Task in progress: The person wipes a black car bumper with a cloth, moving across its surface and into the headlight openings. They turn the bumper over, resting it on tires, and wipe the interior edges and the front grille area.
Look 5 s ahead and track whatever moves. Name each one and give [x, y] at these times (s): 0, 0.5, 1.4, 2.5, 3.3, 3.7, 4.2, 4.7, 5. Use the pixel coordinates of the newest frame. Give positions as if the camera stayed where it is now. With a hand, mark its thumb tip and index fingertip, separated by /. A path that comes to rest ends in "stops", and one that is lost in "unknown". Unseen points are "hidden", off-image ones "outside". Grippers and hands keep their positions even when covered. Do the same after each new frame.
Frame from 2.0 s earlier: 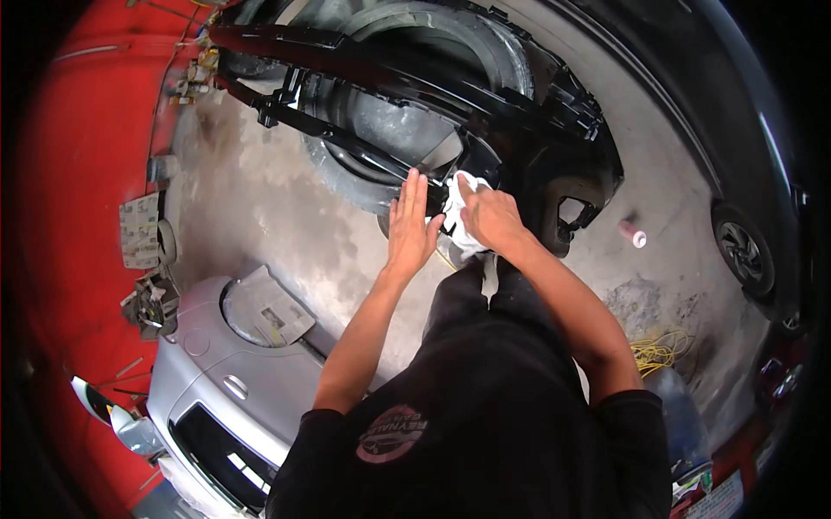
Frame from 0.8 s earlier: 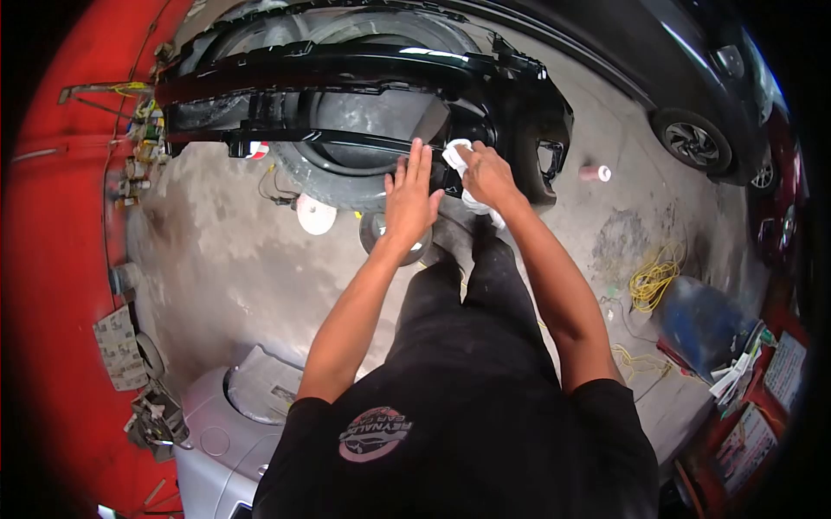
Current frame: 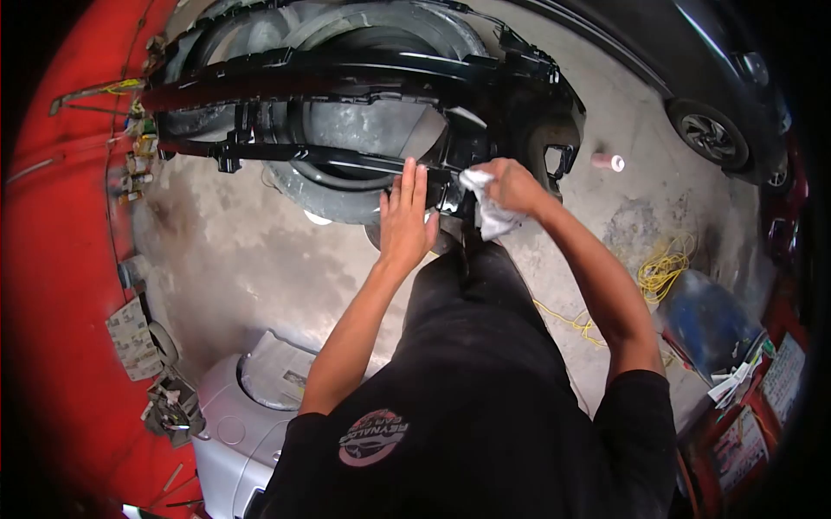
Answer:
white cloth: [488, 208] [484, 177] [457, 182] [226, 138] [223, 114] [233, 118] [199, 128] [204, 129] [204, 115]
black car bumper: [374, 80] [384, 79] [341, 71] [258, 87] [327, 87] [344, 85] [259, 86] stops
left hand: [432, 211]/[420, 163] [429, 210]/[420, 161] [431, 201]/[420, 170] [225, 138]/[227, 127] [263, 117]/[263, 117] [237, 125]/[241, 116] [202, 119]/[206, 115] [201, 128]/[202, 117] [198, 105]/[195, 105]
right hand: [490, 187]/[477, 177] [489, 197]/[489, 159] [467, 191]/[463, 162] [423, 198]/[429, 149] [422, 193]/[446, 159] [412, 199]/[447, 164] [418, 190]/[436, 149] stops

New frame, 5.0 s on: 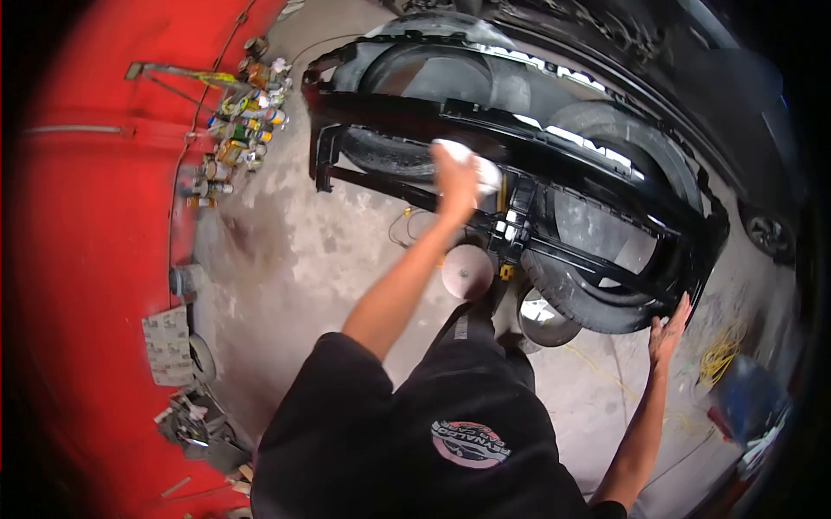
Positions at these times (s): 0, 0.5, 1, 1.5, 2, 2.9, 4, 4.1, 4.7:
white cloth: [474, 167] [405, 141] [379, 106] [401, 153] [429, 210] [486, 238] [307, 147] [303, 149] [305, 156]
black car bumper: [526, 156] [519, 152] [521, 151] [500, 154] [504, 147] [529, 122] [529, 122] [529, 122] [346, 116]
left hand: [472, 151]/[455, 146] [401, 134]/[393, 132] [429, 107]/[428, 91] [418, 195]/[416, 171] [461, 243]/[454, 215] [489, 283]/[506, 272] [315, 144]/[312, 138] [317, 152]/[314, 142] [314, 155]/[314, 147]
right hand: [657, 314]/[686, 289] [658, 318]/[685, 289] [654, 309]/[686, 287] [660, 317]/[684, 286] [663, 313]/[688, 287] [579, 321]/[599, 300] [385, 318]/[390, 298] [361, 286]/[365, 265] [341, 182]/[341, 162]

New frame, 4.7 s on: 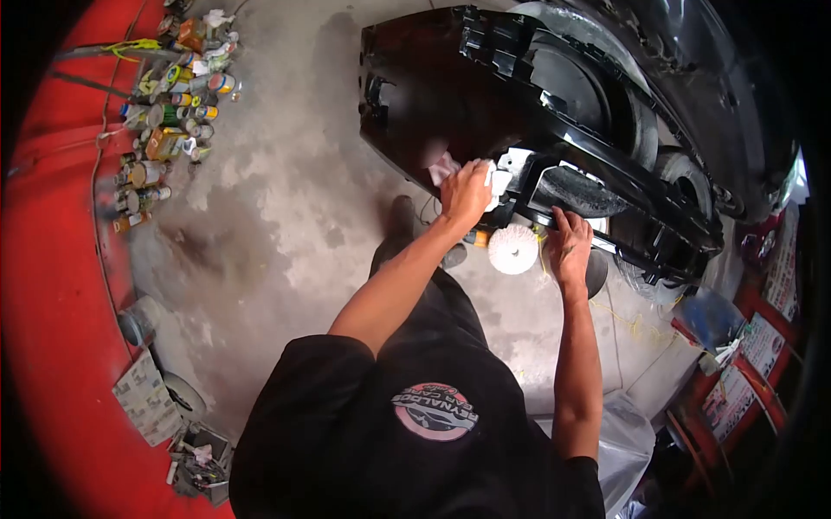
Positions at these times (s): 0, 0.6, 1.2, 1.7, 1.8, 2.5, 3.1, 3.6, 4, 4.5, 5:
white cloth: [462, 174] [483, 168] [484, 180] [448, 219] [457, 207] outside [477, 6] [579, 76] [625, 131] [657, 174] [677, 155]
black car bumper: [545, 136] [579, 146] [574, 150] [570, 149] [572, 145] [548, 149] [557, 151] [583, 163] [592, 172] [610, 179] [598, 162]
left hand: [487, 177]/[484, 165] [534, 173]/[537, 158] [522, 222]/[526, 206] [458, 226]/[455, 208] [471, 216]/[466, 195] outside [481, 14]/[484, 11] [578, 107]/[589, 107] [633, 149]/[635, 152] [660, 177]/[657, 173] [683, 182]/[686, 178]

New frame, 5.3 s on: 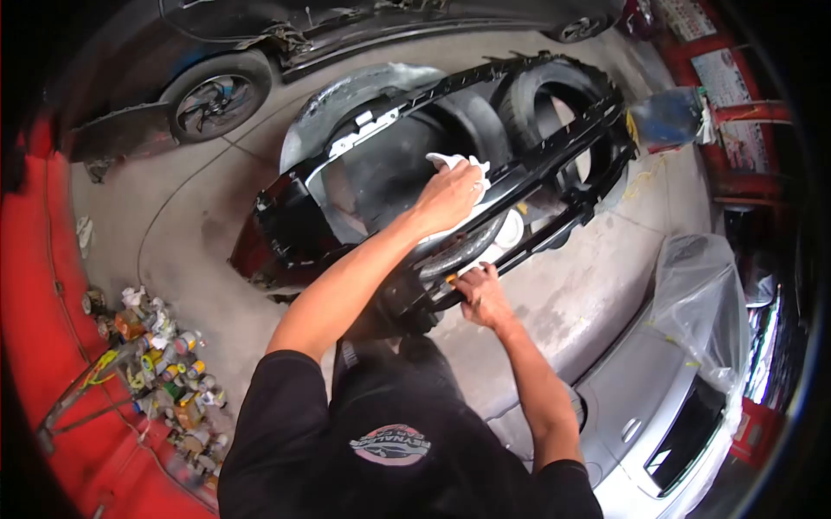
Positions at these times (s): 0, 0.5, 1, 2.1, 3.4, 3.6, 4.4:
white cloth: [462, 171] [296, 204] [523, 278] [588, 170] [597, 163] [580, 162] [578, 155]
black car bumper: [467, 218] [465, 220] [527, 215] [515, 205] [494, 215] [483, 209] [518, 188]
left hand: [479, 182]/[477, 172] [291, 201]/[289, 187] [475, 316]/[461, 267] [481, 319]/[479, 303] [493, 293]/[485, 279] [484, 298]/[476, 281] [500, 287]/[484, 273]
right hand: [466, 296]/[456, 282] [460, 306]/[449, 275] [529, 291]/[537, 260] [565, 181]/[563, 165] [561, 166]/[559, 156] [544, 177]/[542, 170] [541, 177]/[541, 173]

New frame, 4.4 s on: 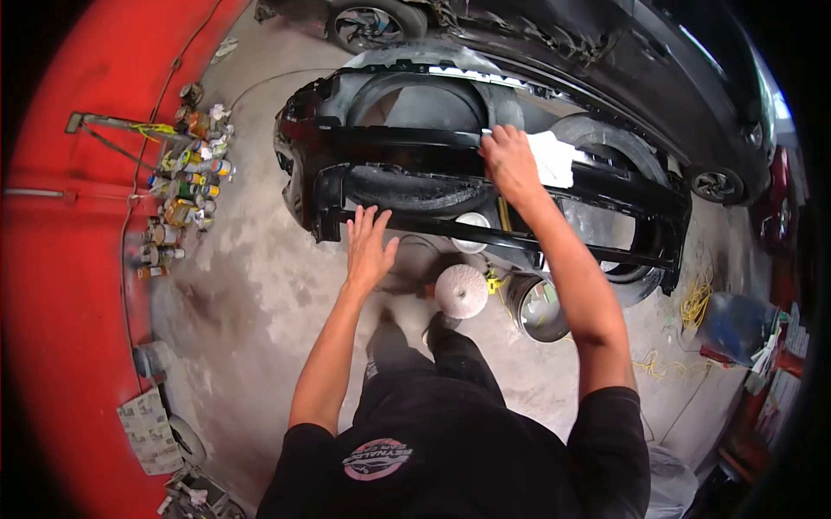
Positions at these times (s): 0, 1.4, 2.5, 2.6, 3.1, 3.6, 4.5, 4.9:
white cloth: [548, 158] [625, 172] [663, 195] [658, 189] [674, 220] [568, 239] [540, 233] [528, 233]
black car bumper: [467, 158] [548, 172] [546, 169] [550, 172] [550, 177] [549, 176] [502, 167] [494, 166]
left hand: [394, 238]/[387, 208] [455, 239]/[441, 211] [455, 236]/[439, 212] [454, 236]/[439, 211] [455, 236]/[441, 213] [529, 248]/[534, 249] [525, 247]/[533, 243] [526, 247]/[532, 242]
right hand: [491, 154]/[488, 145] [581, 175]/[582, 165] [633, 170]/[634, 165] [623, 155]/[624, 149] [688, 207]/[682, 199] [571, 244]/[567, 235] [531, 228]/[523, 222] [526, 229]/[516, 221]

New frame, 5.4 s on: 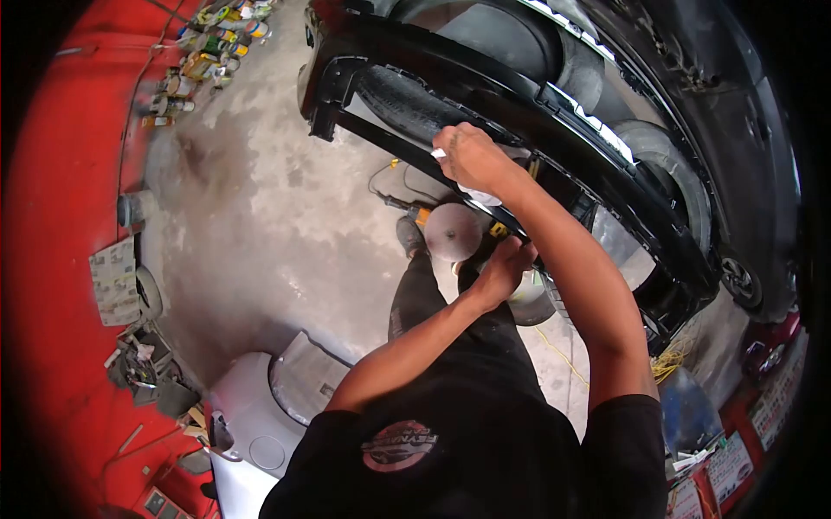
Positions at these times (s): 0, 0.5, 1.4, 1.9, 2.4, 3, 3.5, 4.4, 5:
white cloth: [475, 189] [452, 174] [375, 137] [460, 150] [514, 137] [574, 184] [629, 243] [651, 290] [638, 295]
black car bumper: [532, 130] [495, 108] [455, 84] [493, 102] [492, 91] [520, 111] [592, 166] [598, 176] [598, 173]
left hand: [532, 250]/[537, 250] [530, 231]/[526, 239] [523, 228]/[537, 208] [524, 227]/[534, 226] [517, 219]/[530, 220] [517, 221]/[528, 227] [522, 219]/[532, 211] [545, 237]/[556, 240] [544, 237]/[555, 236]
right hand: [450, 160]/[448, 149] [418, 143]/[412, 129] [348, 114]/[346, 107] [475, 179]/[461, 163] [454, 123]/[458, 117] [519, 169]/[524, 157] [629, 251]/[629, 224] [651, 293]/[649, 284] [627, 288]/[620, 281]

